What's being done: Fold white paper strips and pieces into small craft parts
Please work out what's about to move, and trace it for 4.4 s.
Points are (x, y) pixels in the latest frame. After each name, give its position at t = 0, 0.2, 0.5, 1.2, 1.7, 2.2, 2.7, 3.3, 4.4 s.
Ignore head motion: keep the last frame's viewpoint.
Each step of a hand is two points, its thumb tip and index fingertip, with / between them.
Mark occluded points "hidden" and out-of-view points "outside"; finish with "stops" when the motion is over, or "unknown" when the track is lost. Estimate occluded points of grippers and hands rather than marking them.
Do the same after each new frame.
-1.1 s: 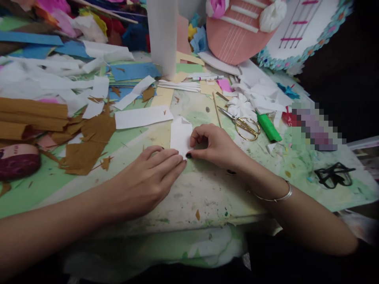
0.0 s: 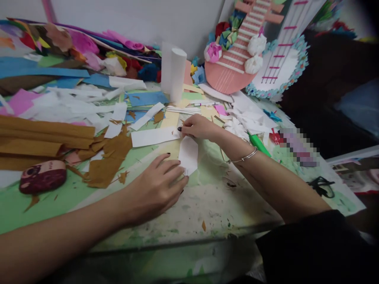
left hand: (182, 187)/(188, 181) (180, 186)/(180, 189) (184, 188)/(190, 191) (175, 169)/(171, 166) (178, 170)/(172, 167) (175, 165)/(175, 165) (174, 163)/(174, 166) (175, 164)/(173, 167) (173, 163)/(171, 163)
right hand: (181, 130)/(185, 137) (189, 141)/(187, 139) (194, 148)/(190, 145) (204, 145)/(206, 139) (210, 155)/(210, 149) (207, 158)/(203, 156) (209, 162)/(205, 162) (209, 163)/(204, 165) (208, 165)/(208, 164)

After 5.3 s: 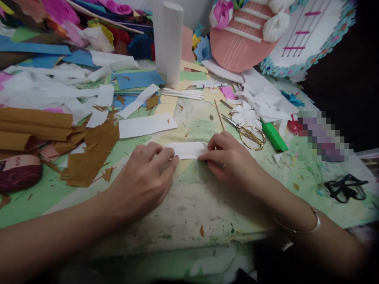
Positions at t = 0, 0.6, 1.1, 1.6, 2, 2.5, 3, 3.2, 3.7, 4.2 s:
small folded white paper strip: (187, 150) (188, 150) (188, 150) (187, 150) (187, 151) (186, 151) (184, 152) (185, 152) (186, 156) (190, 161)
left hand: (171, 168)/(177, 159) (168, 174)/(184, 159) (171, 173)/(184, 158) (170, 172)/(175, 160) (170, 170)/(169, 161) (168, 169)/(165, 165) (171, 173)/(164, 168) (165, 170)/(163, 165) (161, 164)/(153, 172) (161, 155)/(149, 162)
right hand: (209, 158)/(201, 163) (202, 173)/(192, 156) (204, 174)/(197, 161) (209, 170)/(206, 167) (213, 164)/(212, 166) (215, 168)/(216, 176) (208, 143)/(203, 150) (174, 132)/(167, 137) (174, 152)/(165, 150) (175, 148)/(170, 149)

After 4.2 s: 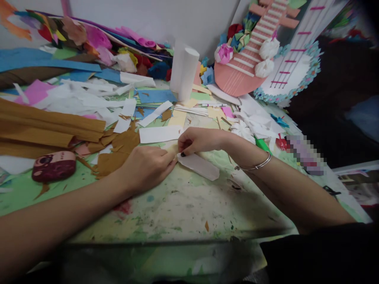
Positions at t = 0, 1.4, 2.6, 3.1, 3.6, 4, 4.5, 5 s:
small folded white paper strip: (198, 166) (192, 155) stops
left hand: (175, 159)/(164, 165) (177, 158)/(180, 155) (178, 161)/(181, 162) (179, 166)/(178, 167) (177, 163)/(178, 165) (179, 160)/(179, 162) (179, 160)/(178, 160) (178, 159)/(180, 163)
right hand: (186, 154)/(182, 155) (213, 157)/(208, 157) (212, 160)/(208, 160) stops

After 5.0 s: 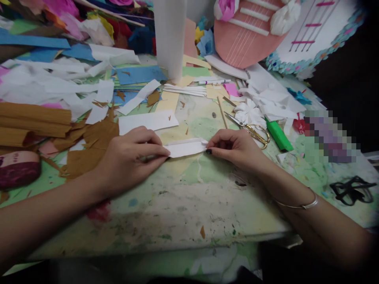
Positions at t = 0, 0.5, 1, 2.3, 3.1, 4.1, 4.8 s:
left hand: (165, 153)/(169, 157) (166, 156)/(167, 159) (169, 155)/(167, 156) (168, 152)/(169, 153) (172, 164)/(177, 161) (170, 157)/(174, 157) (169, 158)/(176, 159)
right hand: (211, 151)/(208, 150) (211, 152)/(208, 152) (211, 152)/(207, 152) (209, 153)/(207, 150) (210, 162)/(201, 161) (211, 153)/(206, 156) (209, 151)/(203, 156)

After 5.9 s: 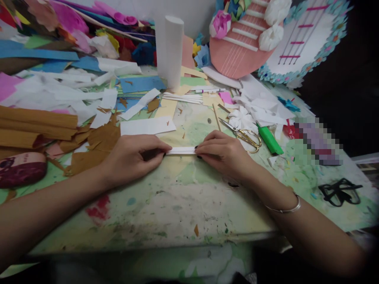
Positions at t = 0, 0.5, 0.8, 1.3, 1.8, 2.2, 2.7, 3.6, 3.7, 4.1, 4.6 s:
left hand: (164, 152)/(170, 152) (166, 147)/(170, 148) (166, 148)/(167, 149) (167, 150)/(165, 149) (165, 155)/(167, 153) (167, 152)/(167, 150) (168, 150)/(169, 149) (170, 150)/(170, 150) (172, 151)/(173, 149) (176, 152)/(180, 151) (179, 155)/(184, 159)
right hand: (202, 153)/(195, 156) (200, 148)/(199, 150) (200, 147)/(199, 148) (202, 150)/(200, 150) (200, 150)/(197, 150) (203, 151)/(201, 151) (204, 151)/(202, 151) (203, 151)/(200, 149) (203, 152)/(198, 151) (199, 153)/(194, 150) (188, 158)/(186, 158)

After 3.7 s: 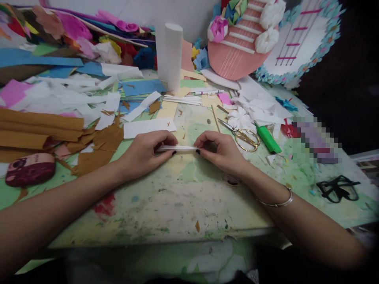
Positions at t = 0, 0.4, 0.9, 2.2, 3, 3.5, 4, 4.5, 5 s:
small folded white paper strip: (182, 148) (184, 151) (184, 154) (184, 148) (185, 143) (184, 136) (182, 138) (185, 136) (184, 102)
left hand: (173, 151)/(174, 149) (177, 151)/(181, 150) (180, 154)/(184, 158) (171, 146)/(174, 143) (167, 144)/(168, 141) (163, 136)/(164, 129) (164, 140)/(168, 129) (164, 140)/(169, 137) (170, 105)/(169, 101)
right hand: (203, 151)/(198, 150) (198, 152)/(194, 150) (188, 157)/(187, 157) (200, 148)/(194, 150) (204, 141)/(203, 142) (207, 139)/(204, 140) (207, 140)/(204, 141) (208, 137)/(204, 134) (200, 109)/(198, 104)

